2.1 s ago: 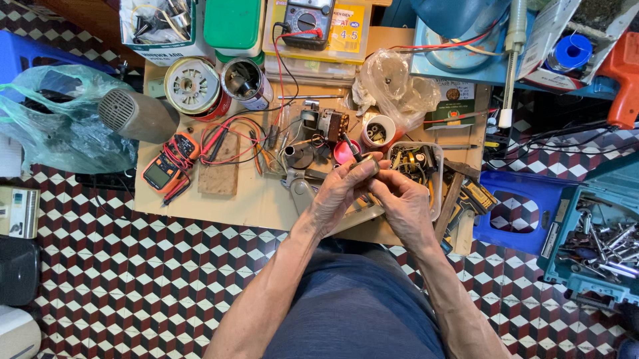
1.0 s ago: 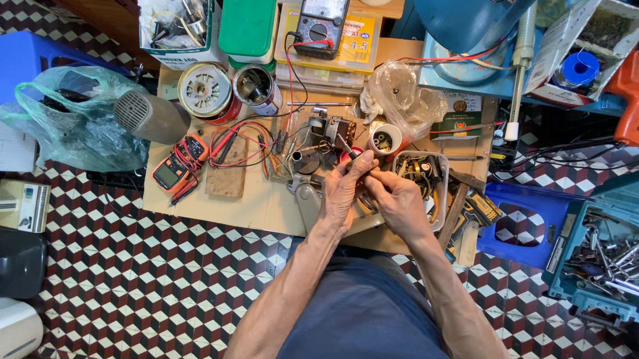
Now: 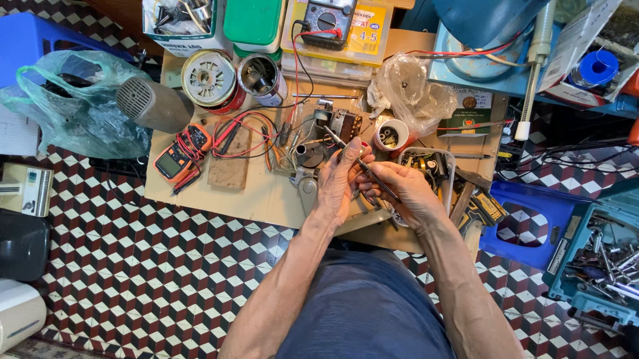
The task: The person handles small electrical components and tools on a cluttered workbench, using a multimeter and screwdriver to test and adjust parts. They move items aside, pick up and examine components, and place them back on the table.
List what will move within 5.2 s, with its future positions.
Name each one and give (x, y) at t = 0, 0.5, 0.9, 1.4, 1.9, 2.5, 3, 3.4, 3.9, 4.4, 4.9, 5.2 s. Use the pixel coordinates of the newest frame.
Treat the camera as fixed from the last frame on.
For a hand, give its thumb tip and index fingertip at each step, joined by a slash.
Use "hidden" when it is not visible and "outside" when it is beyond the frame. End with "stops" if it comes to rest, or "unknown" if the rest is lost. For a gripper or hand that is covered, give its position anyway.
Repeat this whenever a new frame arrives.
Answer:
metal rotor with long shaft: (361, 165) (363, 167) (316, 192) (286, 205) (262, 194) (249, 177) (233, 169) (228, 169) (224, 169) (227, 169) (244, 166) (247, 168)
left hand: (352, 147)/(360, 148) (354, 153)/(364, 154) (299, 179)/(320, 184) (274, 191)/(284, 191) (243, 175)/(257, 178) (230, 156)/(245, 158) (212, 151)/(229, 151) (206, 150)/(225, 152) (201, 152)/(222, 150) (213, 149)/(232, 150) (226, 147)/(242, 147) (229, 148)/(246, 149)
right hand: (378, 165)/(365, 168) (372, 173)/(360, 169) (320, 193)/(316, 204) (293, 212)/(294, 211) (278, 203)/(275, 214) (260, 188)/(258, 186) (248, 181)/(252, 175) (239, 185)/(246, 177) (244, 183)/(247, 179) (240, 189)/(241, 181) (267, 184)/(270, 179) (264, 192)/(271, 184)

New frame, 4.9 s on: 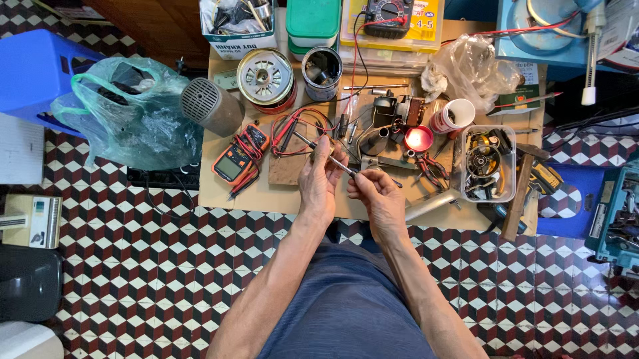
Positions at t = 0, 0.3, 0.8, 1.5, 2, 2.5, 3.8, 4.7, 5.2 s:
metal rotor with long shaft: (335, 162) (340, 163) (320, 161) (294, 185) (339, 169) (348, 166) (290, 171) (288, 164) (310, 167)
left hand: (322, 144)/(329, 144) (325, 144)/(332, 145) (306, 146)/(313, 146) (275, 172)/(283, 174) (325, 156)/(331, 157) (334, 144)/(349, 146) (282, 161)/(283, 170) (274, 160)/(274, 173) (466, 183)/(470, 168)
right hand: (362, 177)/(361, 173) (361, 185)/(365, 177) (363, 188)/(362, 179) (426, 145)/(428, 137) (433, 141)/(430, 137) (362, 177)/(348, 193) (413, 205)/(408, 206) (434, 184)/(458, 161) (472, 184)/(464, 181)

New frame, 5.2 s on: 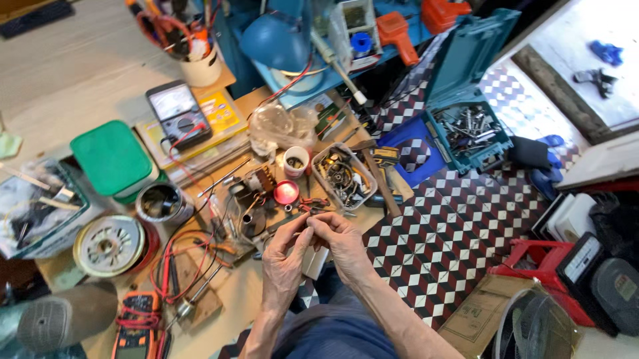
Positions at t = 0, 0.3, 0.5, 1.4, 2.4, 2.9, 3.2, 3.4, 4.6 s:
round metal motor end cover: (340, 177) (340, 177) (340, 177) (340, 177) (340, 177) (340, 177) (344, 187) (346, 182) (315, 209)
left hand: (307, 233)/(304, 217) (325, 218)/(320, 204) (306, 218)/(303, 213) (303, 207)/(304, 210) (314, 216)/(311, 216) (318, 219)/(315, 219) (317, 220)/(318, 224) (318, 225)/(319, 229) (323, 233)/(312, 230)
right hand: (317, 224)/(312, 224) (330, 207)/(324, 216) (332, 200)/(325, 202) (319, 175)/(313, 147) (351, 196)/(357, 170) (349, 189)/(354, 170) (356, 179)/(356, 180) (359, 171)/(360, 172) (334, 205)/(333, 210)

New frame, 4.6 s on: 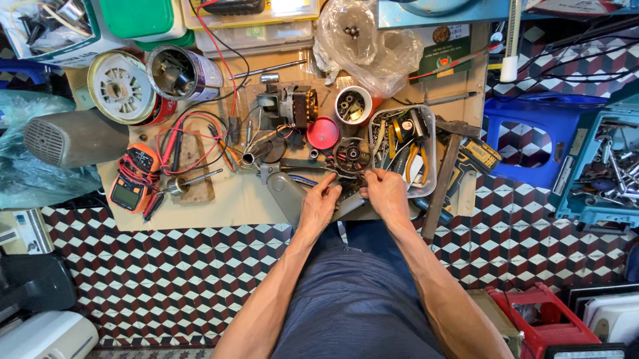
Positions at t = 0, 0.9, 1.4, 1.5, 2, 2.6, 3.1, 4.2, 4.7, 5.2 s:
black and brass motor part: (407, 126) (407, 126) (413, 130) (411, 135) (397, 187) (393, 182) stops
small dark metal rod: hidden hidden hidden hidden hidden hidden (437, 156) (414, 163) (420, 141) (423, 145)
left hand: (339, 189)/(334, 174) (341, 195)/(336, 183) (344, 195)/(339, 183) (346, 195)/(340, 183) (345, 192)/(340, 181) (348, 193)/(341, 181) (347, 191)/(341, 180) (349, 188)/(344, 177) (350, 184)/(345, 174) (351, 182)/(346, 172)
right hand: (369, 171)/(367, 171) (403, 153)/(405, 145) (421, 134)/(437, 110) (421, 142)/(434, 114) (408, 195)/(416, 167) (401, 154)/(411, 156) (429, 156)/(439, 149) (414, 168)/(413, 158) (417, 142)/(417, 135) (419, 148)/(418, 139)

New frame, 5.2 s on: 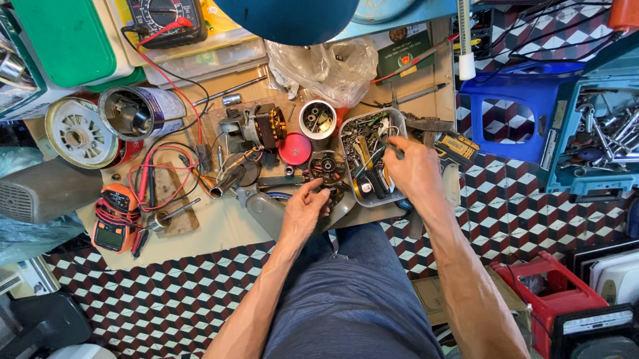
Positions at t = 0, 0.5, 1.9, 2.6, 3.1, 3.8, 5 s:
white cup with red stripes: (318, 120) (318, 120) (319, 124) (356, 136) (367, 151) (414, 167) (364, 157)
blue desk lamp: (288, 15) (288, 15) (288, 15) (288, 15) (288, 15) outside (238, 3)
bunch of washers and small parts: (318, 120) (318, 120) (317, 122) (355, 134) (366, 150) (408, 164) hidden
left hand: (327, 193)/(323, 181) (328, 193)/(324, 182) (309, 183)/(309, 169) (309, 163)/(305, 142) (315, 150)/(317, 136) (348, 17)/(334, 18) (340, 100)/(389, 101)
right hand: (389, 150)/(388, 140) (379, 153)/(378, 142) (325, 149)/(341, 106) (346, 155)/(374, 110) (356, 171)/(393, 124) (392, 187)/(436, 145) (379, 184)/(380, 132)

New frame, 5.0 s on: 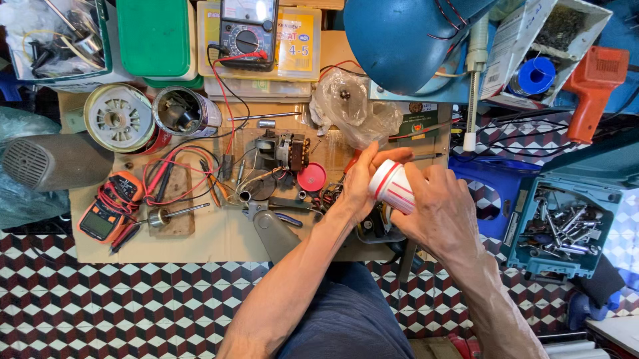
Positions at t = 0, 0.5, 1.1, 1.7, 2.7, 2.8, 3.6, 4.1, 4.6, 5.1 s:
white cup with red stripes: (395, 186) (394, 202) (398, 206) (397, 206) (395, 208) (397, 211) (399, 213) (404, 218) (400, 213) (373, 197)
bunch of washers and small parts: hidden (372, 181) (375, 184) (375, 183) (371, 183) (372, 184) (370, 184) (370, 186) (359, 184) (328, 170)
left hand: (373, 143)/(409, 153) (356, 143)/(384, 150) (357, 148)/(384, 148) (360, 151)/(385, 153) (360, 151)/(379, 158) (360, 151)/(378, 158) (359, 153)/(374, 161) (361, 156)/(376, 164) (349, 153)/(359, 160) (315, 138)/(321, 144)
right hand: (398, 212)/(408, 171) (390, 225)/(403, 178) (388, 231)/(407, 185) (388, 231)/(408, 183) (384, 232)/(407, 185) (386, 235)/(408, 189) (386, 234)/(413, 194) (385, 236)/(415, 197) (378, 225)/(410, 192) (349, 209)/(382, 171)

